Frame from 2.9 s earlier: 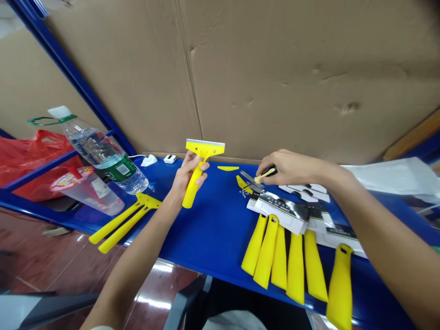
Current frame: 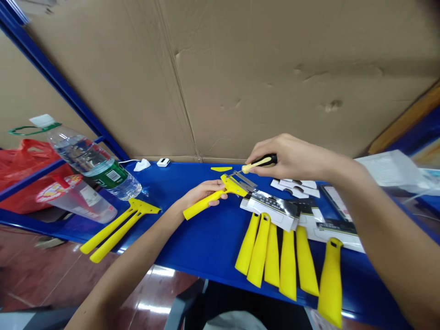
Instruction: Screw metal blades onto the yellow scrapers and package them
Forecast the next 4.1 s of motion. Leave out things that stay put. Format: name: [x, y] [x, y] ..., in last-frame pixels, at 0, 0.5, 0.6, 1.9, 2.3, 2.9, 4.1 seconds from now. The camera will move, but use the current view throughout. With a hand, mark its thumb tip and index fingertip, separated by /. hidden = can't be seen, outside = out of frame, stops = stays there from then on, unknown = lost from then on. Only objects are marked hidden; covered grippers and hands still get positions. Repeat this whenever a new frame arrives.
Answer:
black and yellow screwdriver: [259, 163] [258, 166] [259, 166] [259, 166] [259, 167] [250, 167] [240, 161]
left hand: [227, 187]/[232, 185] [228, 188]/[233, 184] [228, 188]/[233, 184] [229, 188]/[231, 185] [230, 189]/[229, 186] [231, 190]/[228, 186] [227, 184]/[222, 180]
right hand: [249, 171]/[246, 169] [248, 173]/[245, 172] [248, 173]/[245, 172] [250, 174]/[247, 172] [249, 174]/[246, 173] [240, 173]/[240, 170] [235, 168]/[234, 161]

